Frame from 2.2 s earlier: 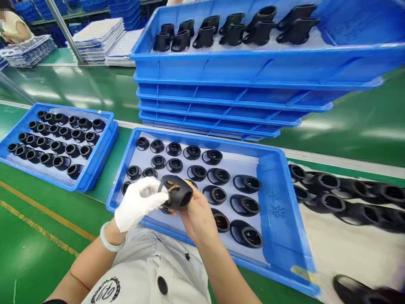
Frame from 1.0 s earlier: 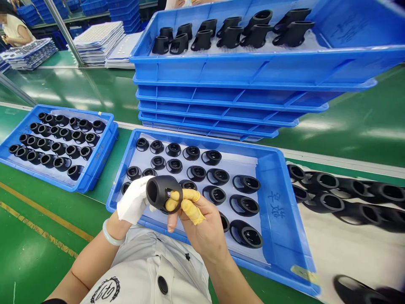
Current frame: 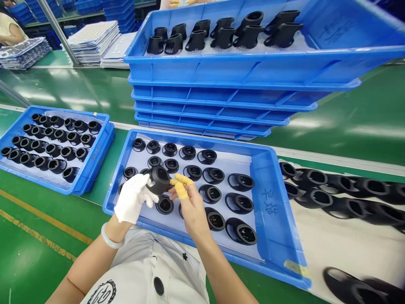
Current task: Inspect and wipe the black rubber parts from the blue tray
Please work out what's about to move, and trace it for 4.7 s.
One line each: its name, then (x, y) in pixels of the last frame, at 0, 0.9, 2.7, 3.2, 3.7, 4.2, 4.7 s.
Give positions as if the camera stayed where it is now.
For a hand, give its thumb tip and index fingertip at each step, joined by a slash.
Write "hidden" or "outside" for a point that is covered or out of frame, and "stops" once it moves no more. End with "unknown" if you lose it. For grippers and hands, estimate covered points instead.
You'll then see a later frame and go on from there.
black rubber part: (159, 180) (231, 159) hidden (228, 161) stops
black rubber part: (154, 162) (154, 162) (154, 162) (154, 162) (154, 162) (153, 160) (153, 187)
left hand: (149, 174)/(150, 184) (157, 183)/(157, 183) (167, 204)/(169, 198) (166, 205)/(170, 202) (155, 198)/(162, 198) (141, 185)/(145, 183) (143, 178)/(150, 186)
right hand: (177, 182)/(174, 176) (226, 162)/(237, 157) unknown

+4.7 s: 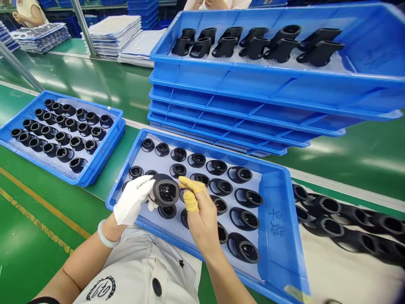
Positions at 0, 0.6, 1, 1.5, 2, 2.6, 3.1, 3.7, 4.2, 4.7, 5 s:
black rubber part: (165, 191) (180, 203) (174, 202) (171, 202) (163, 202) (171, 192) (171, 197) (173, 203) (170, 194) (162, 187) (155, 181)
left hand: (156, 180)/(161, 189) (168, 203)/(174, 197) (160, 197)/(168, 191) (156, 184)/(161, 187) (162, 195)/(156, 207) (153, 179)/(159, 185) (158, 189)/(157, 196) (158, 187)/(156, 193) (160, 188)/(155, 199) (152, 179)/(151, 191) (150, 181)/(150, 191)
right hand: (183, 193)/(177, 179) (192, 209)/(181, 185) (181, 211)/(184, 187) (175, 218)/(186, 196) (183, 205)/(167, 212) (173, 195)/(172, 200) (170, 196)/(166, 206) (187, 202)/(179, 197) (188, 196)/(173, 206) (174, 192)/(176, 181) (160, 187)/(163, 173)

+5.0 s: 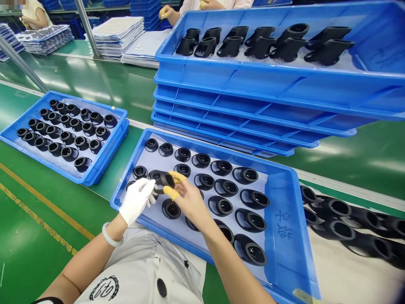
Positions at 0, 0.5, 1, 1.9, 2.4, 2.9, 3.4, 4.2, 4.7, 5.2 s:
black rubber part: (161, 181) (145, 156) stops
black rubber part: (182, 170) (182, 170) (181, 171) (178, 195) (186, 203) (179, 206) (177, 207) (184, 194) (190, 208) (194, 211)
left hand: (156, 181)/(155, 191) (160, 197)/(161, 202) (163, 195)/(164, 200) (167, 184)/(169, 192) (173, 205)/(178, 200) (160, 188)/(168, 183) (171, 198)/(168, 211) (161, 181)/(164, 181) (174, 205)/(171, 214) (169, 197)/(172, 199)
right hand: (165, 187)/(168, 173) (146, 162)/(149, 151) (179, 171)/(186, 166) (199, 198)/(189, 186) (190, 209)/(186, 184) (179, 224)/(188, 199) (197, 210)/(183, 220) (186, 198)/(186, 203) (180, 202)/(178, 204) (201, 205)/(197, 198)

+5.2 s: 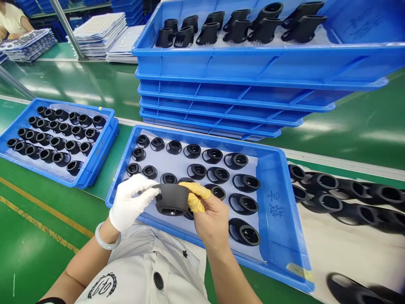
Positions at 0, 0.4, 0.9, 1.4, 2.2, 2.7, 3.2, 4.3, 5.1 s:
black rubber part: (172, 198) (160, 197) (164, 194) (162, 181) (159, 166) (151, 157) stops
black rubber part: (196, 171) (196, 171) (196, 171) (196, 171) (196, 171) (196, 171) (194, 170) (166, 183) (164, 192)
left hand: (155, 189)/(159, 191) (157, 187)/(154, 187) (158, 185)/(157, 196) (154, 179)/(155, 185) (149, 180)/(150, 183) (150, 188)/(152, 186) (152, 186)/(156, 185) (158, 175)/(162, 182) (151, 188)/(163, 181)
right hand: (185, 193)/(181, 187) (178, 208)/(172, 208) (182, 193)/(175, 204) (181, 183)/(181, 189) (163, 173)/(169, 163) (155, 163)/(157, 152) (193, 169)/(203, 161) (169, 195)/(179, 170) (172, 204)/(173, 181)

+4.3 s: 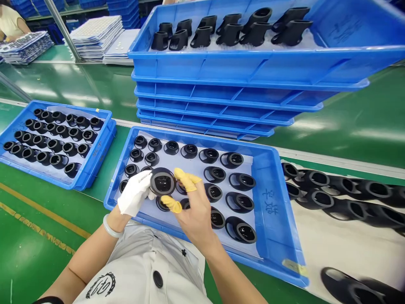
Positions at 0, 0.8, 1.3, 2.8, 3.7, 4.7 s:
black rubber part: (162, 182) (157, 190) (150, 196) (165, 198) (153, 193) (160, 186)
left hand: (155, 175)/(159, 182) (148, 189)/(159, 181) (158, 190)/(162, 198) (153, 194)/(157, 192) (155, 186)/(153, 193) (156, 180)/(155, 181)
right hand: (166, 194)/(175, 169) (168, 203)/(169, 181) (167, 207)/(160, 213) (181, 190)/(171, 187) (171, 205)/(164, 208) (175, 187)/(173, 194)

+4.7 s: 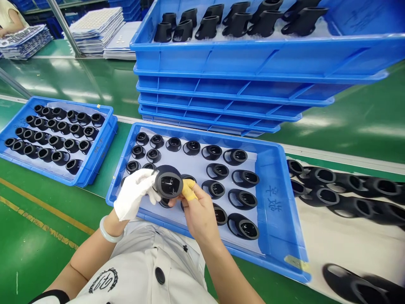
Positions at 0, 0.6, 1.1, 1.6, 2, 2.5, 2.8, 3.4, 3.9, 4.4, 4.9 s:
black rubber part: (168, 182) (166, 179) (171, 160) stops
black rubber part: (217, 171) (217, 171) (217, 171) (217, 171) (195, 168) (159, 183) (162, 187) (160, 189) (161, 190) (168, 185) (180, 195)
left hand: (159, 176)/(159, 178) (159, 177)/(158, 176) (151, 175)/(151, 173) (155, 178)/(156, 176) (163, 180)/(164, 174) (154, 175)/(161, 177) (155, 181)/(161, 173) (148, 181)/(159, 175) (157, 182)/(155, 195) (153, 170)/(159, 186) (166, 184)/(166, 186)
right hand: (179, 184)/(176, 191) (163, 189)/(171, 168) (171, 164)/(177, 158) (214, 169)/(227, 166) (187, 174)/(199, 159) (185, 185)/(180, 173) (173, 193)/(168, 174) (168, 195)/(163, 181) (176, 187)/(173, 199) (172, 182)/(169, 193) (174, 190)/(174, 193)

